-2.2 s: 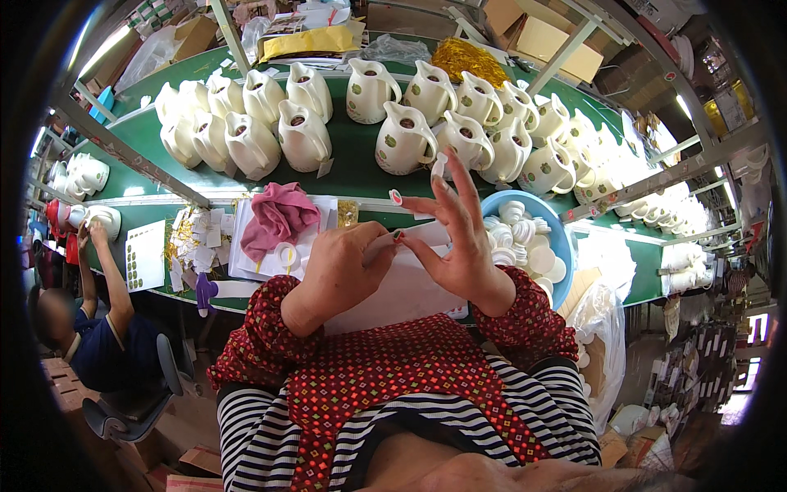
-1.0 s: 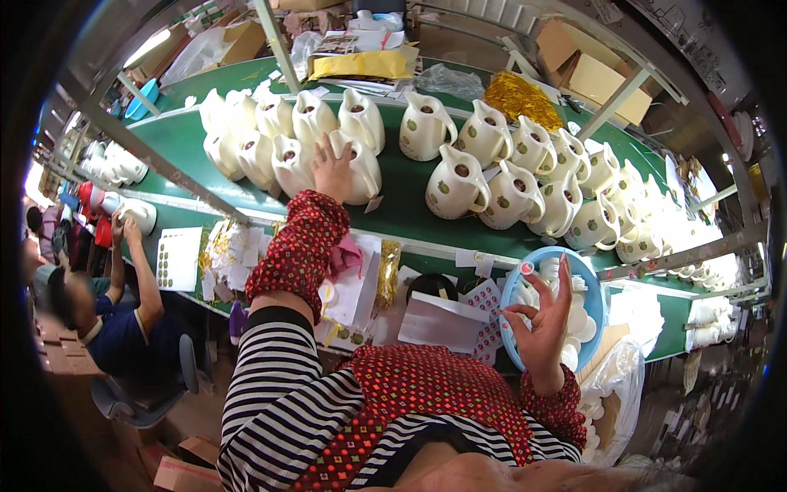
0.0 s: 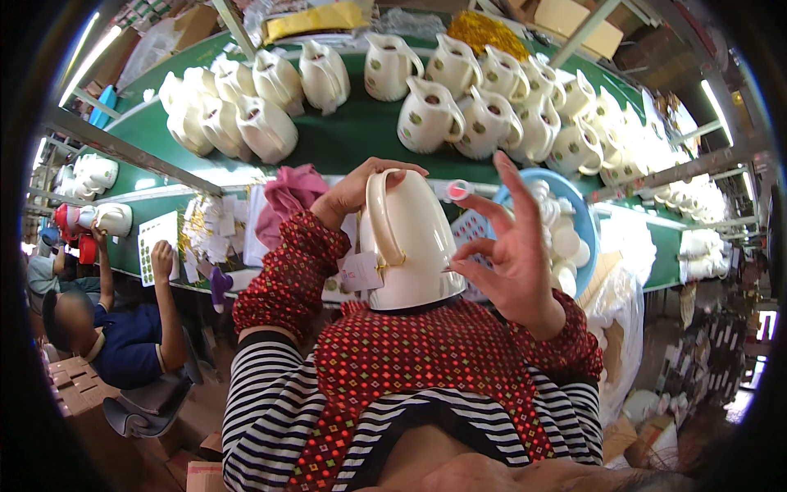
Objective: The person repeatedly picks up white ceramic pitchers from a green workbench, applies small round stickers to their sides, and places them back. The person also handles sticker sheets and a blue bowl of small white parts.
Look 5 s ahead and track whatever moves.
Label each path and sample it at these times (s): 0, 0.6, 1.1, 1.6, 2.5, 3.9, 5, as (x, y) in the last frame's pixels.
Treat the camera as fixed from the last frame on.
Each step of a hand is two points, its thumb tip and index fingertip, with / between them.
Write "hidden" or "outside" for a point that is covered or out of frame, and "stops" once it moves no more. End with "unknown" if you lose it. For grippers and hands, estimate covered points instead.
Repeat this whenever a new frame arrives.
white pitcher with hang tag: (408, 240) (400, 268) (407, 262) (369, 156) (387, 119) stops
white pitcher with hang tag: (323, 76) (323, 76) (323, 76) (323, 76) (336, 72) (406, 245) (396, 246)
small round sticker: (448, 267) (412, 309) (415, 301) hidden hidden hidden hidden
small round sticker: (457, 191) (425, 228) (452, 199) hidden hidden (413, 283) (400, 288)
small round sticker: hidden hidden hidden hidden hidden (434, 214) (410, 229)
left hand: (406, 176)/(425, 180) (414, 194)/(426, 203) (415, 194)/(427, 199) (385, 122)/(371, 99) (337, 82)/(332, 59) (405, 179)/(410, 193) (387, 182)/(396, 191)
right hand: (455, 265)/(500, 163) (418, 303)/(440, 218) (410, 285)/(442, 207) (457, 251)/(509, 192) (467, 197)/(498, 154) (420, 290)/(430, 216) (408, 294)/(402, 241)

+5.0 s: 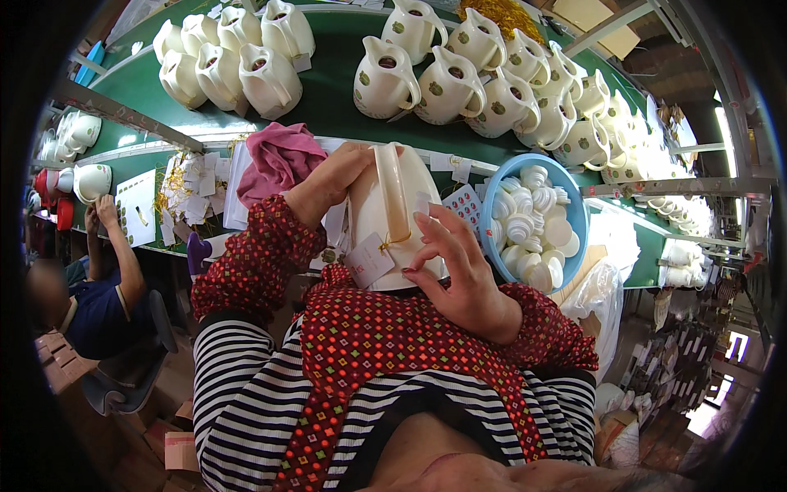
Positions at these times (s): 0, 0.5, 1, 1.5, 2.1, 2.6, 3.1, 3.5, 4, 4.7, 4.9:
white pitcher with hang tag: (395, 218) (397, 219) (397, 217) (353, 15) (364, 28) stops
white pitcher with hang tag: (269, 81) (269, 81) (269, 81) (269, 81) (269, 81) (275, 84) (302, 62) (378, 203) (386, 233) (379, 225) (368, 170)
small round sticker: (422, 204) (431, 194) (453, 158) hidden hidden hidden (484, 167) (427, 247) (405, 288) (399, 274) (404, 220)
left hand: (391, 149)/(399, 159) (394, 151)/(398, 160) (391, 148)/(396, 161) (350, 3)/outside (368, 29)/(363, 17) (273, 97)/(282, 48) (280, 46)/(283, 15) (376, 130)/(399, 136) (396, 165)/(409, 172) (384, 163)/(397, 164) (367, 116)/(376, 90)
right hand: (412, 274)/(416, 219) (413, 274)/(426, 208) (399, 249)/(456, 167) (472, 220)/(520, 173) (466, 190)/(467, 180) (465, 190)/(465, 183) (490, 190)/(488, 174) (430, 260)/(428, 244) (410, 302)/(410, 288) (389, 283)/(419, 196) (426, 268)/(452, 196)

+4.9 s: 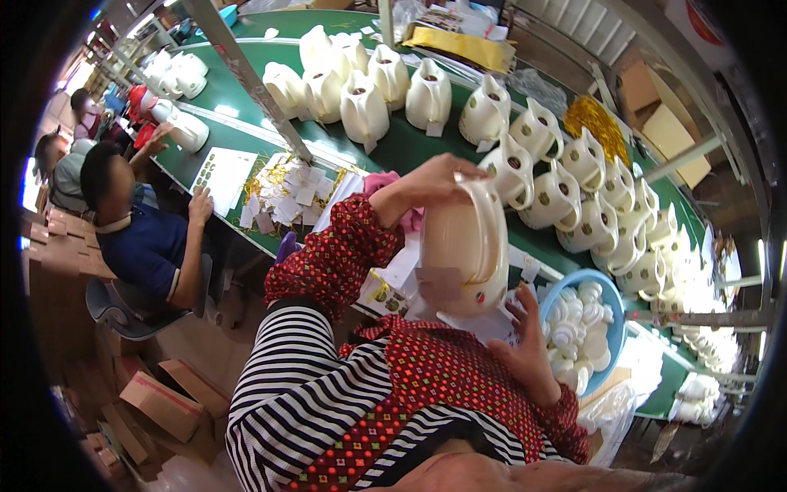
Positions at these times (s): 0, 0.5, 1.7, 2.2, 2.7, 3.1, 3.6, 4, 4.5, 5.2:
white pitcher with hang tag: (464, 246) (447, 142) (464, 155) stops
white sticker backing sheet: (486, 310) (486, 310) (491, 317) (486, 270) (465, 298) (480, 278) (487, 278) (533, 294) stops
sheet of red and green stickers: (520, 309) (520, 309) (520, 309) (520, 309) (520, 309) (518, 318) (535, 329) (580, 327) (527, 316) (541, 343)
left hand: (479, 202)/(490, 181) (442, 138)/(458, 111) (478, 306)/(484, 304) (458, 270)/(470, 257) (436, 301)/(456, 287) (449, 287)/(468, 270) (458, 289)/(468, 268) (499, 316)/(507, 296) (461, 285)/(476, 271) (460, 318)/(473, 272)
right hand: (484, 343)/(522, 289) (520, 341)/(530, 324) (491, 349)/(508, 344) (483, 333)/(508, 340) (468, 348)/(480, 336) (478, 342)/(487, 331) (500, 350)/(498, 350) (534, 353)/(547, 330) (559, 335)/(593, 281) (547, 357)/(563, 323)

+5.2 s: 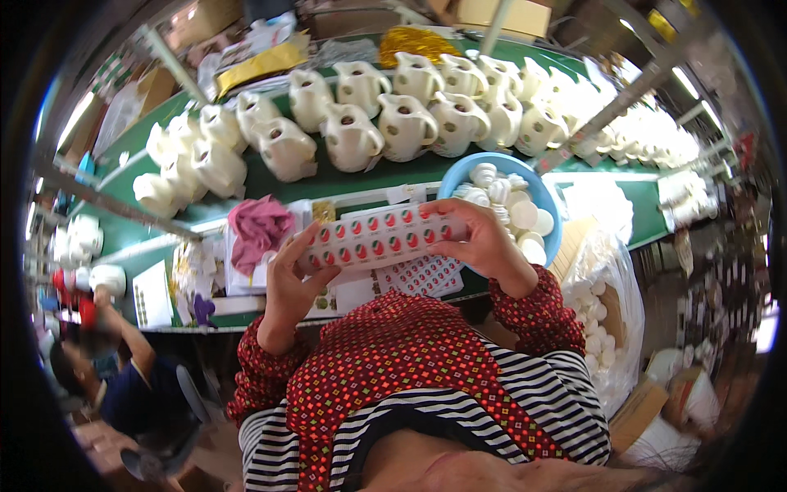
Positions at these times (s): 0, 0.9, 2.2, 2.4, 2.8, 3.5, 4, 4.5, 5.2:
sheet of red and green stickers: (381, 240) (427, 257) (416, 246) (391, 240) (346, 288) (331, 272) (337, 260) (334, 258) (339, 276)
left hand: (333, 270)/(316, 227) (335, 221)/(328, 226) (392, 253)/(377, 239) (384, 252)/(369, 239) (359, 253)/(352, 248) (328, 237)/(324, 236) (322, 248)/(330, 242) (318, 244)/(332, 248) (320, 227)/(328, 243)
right hand: (431, 251)/(420, 213) (459, 230)/(460, 213) (433, 237)/(436, 227) (418, 232)/(422, 222) (363, 245)/(361, 229) (337, 231)/(328, 220) (345, 231)/(343, 226) (335, 238)/(325, 223) (340, 217)/(317, 195)

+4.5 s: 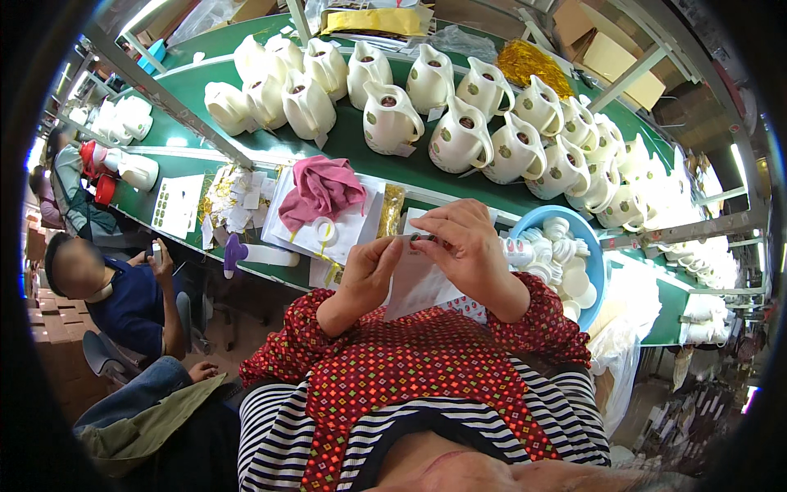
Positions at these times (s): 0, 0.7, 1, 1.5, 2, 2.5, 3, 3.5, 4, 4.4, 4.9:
white pitcher with hang tag: (391, 119) (391, 119) (391, 119) (391, 119) (391, 119) (391, 119) (391, 119) (406, 123) (413, 131) (421, 137) (421, 137)
sheet of red and green stickers: (421, 273) (417, 279) (415, 271) (418, 270) (429, 261) (387, 236) (356, 217) stops
small round sticker: hidden hidden hidden (441, 234) (461, 220) (457, 240) (477, 220) (494, 220) (488, 214) (491, 208) (488, 204)
small round sticker: hidden hidden hidden (446, 185) (458, 181) (466, 194) (489, 179) (510, 184) (501, 176) stops
small round sticker: hidden hidden hidden (461, 172) (477, 157) (506, 160) (522, 156) (541, 171) (532, 158) (527, 159) (524, 156)
left hand: (399, 242)/(408, 250) (404, 223)/(403, 240) (393, 222)/(396, 230) (394, 224)/(395, 240) (394, 215)/(389, 232) (338, 203)/(339, 206) (372, 138)/(372, 111) (412, 131)/(400, 115) (419, 148)/(413, 129) (391, 99)/(392, 78) (374, 87)/(376, 74)
right hand: (422, 246)/(419, 228) (436, 227)/(428, 198) (430, 248)/(428, 213) (447, 235)/(464, 180) (463, 223)/(478, 167) (470, 244)/(520, 169) (485, 225)/(527, 162) (503, 225)/(547, 174) (494, 218)/(535, 164) (496, 211)/(533, 162) (490, 206)/(527, 159)

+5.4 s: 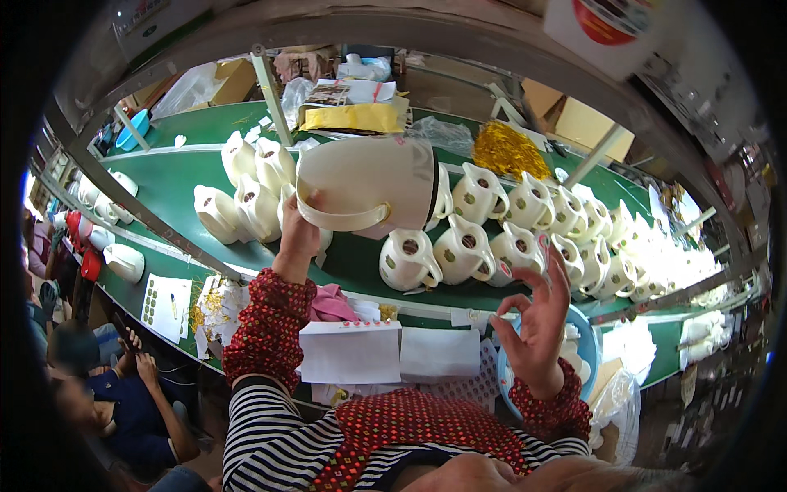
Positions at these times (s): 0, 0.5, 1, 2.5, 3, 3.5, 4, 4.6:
white pitcher with hang tag: (366, 186) (410, 377) (410, 385) (407, 374) (369, 176) (383, 193) stops
white pitcher with hang tag: (291, 209) (291, 209) (291, 209) (291, 209) (291, 209) (291, 209) (316, 227) (373, 314)
small round sticker: (494, 319) (440, 437) (420, 445) (416, 421) hidden hidden hidden hidden
small round sticker: (505, 269) (430, 378) (414, 389) (457, 339) hidden hidden hidden (488, 341)
small round sticker: (542, 241) (455, 341) (440, 362) (471, 331) (501, 315) (500, 304) (505, 310) (509, 335)
left hand: (316, 190)/(325, 178) (419, 324)/(422, 332) (424, 333)/(426, 339) (409, 322)/(404, 333) (372, 176)/(368, 162) (374, 203)/(371, 170) (315, 223)/(316, 197) (351, 251)/(373, 250)
right hand: (493, 319)/(548, 258) (447, 429)/(455, 366) (428, 436)/(418, 407) (417, 411)/(459, 342) (470, 365)/(509, 322) (476, 351)/(508, 307) (475, 361)/(515, 318) (469, 407)/(512, 337)

